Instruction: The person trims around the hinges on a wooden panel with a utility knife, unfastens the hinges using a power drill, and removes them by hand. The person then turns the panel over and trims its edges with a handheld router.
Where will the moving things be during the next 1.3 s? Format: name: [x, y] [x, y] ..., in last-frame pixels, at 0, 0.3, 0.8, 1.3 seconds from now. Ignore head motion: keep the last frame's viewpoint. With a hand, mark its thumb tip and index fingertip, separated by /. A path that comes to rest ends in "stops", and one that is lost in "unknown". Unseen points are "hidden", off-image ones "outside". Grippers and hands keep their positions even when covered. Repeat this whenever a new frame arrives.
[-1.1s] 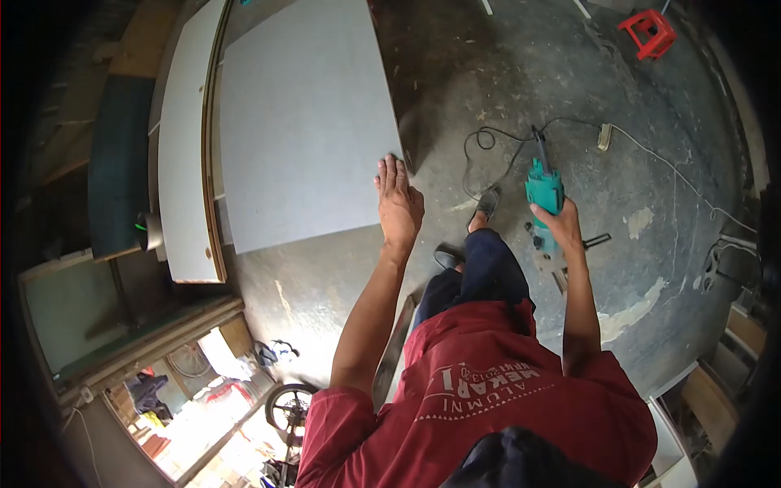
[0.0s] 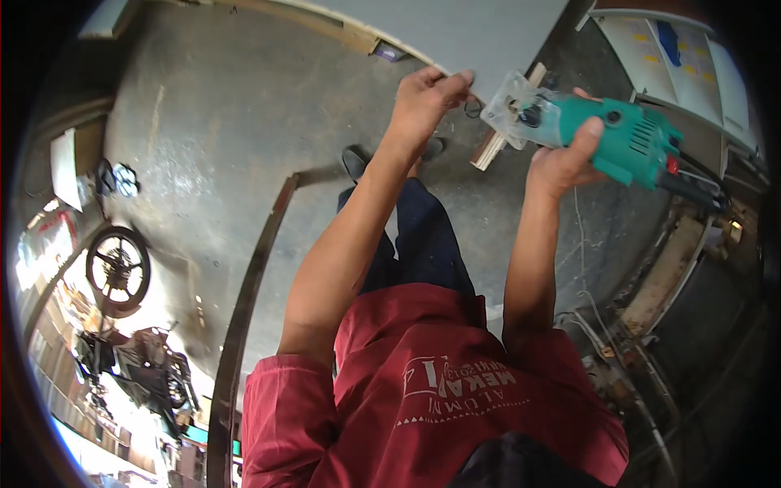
teal handheld router: [600, 134] [580, 123] stops
left hand: [469, 75]/[464, 85] [474, 72]/[479, 76] [472, 82]/[476, 84] [475, 80]/[477, 84]

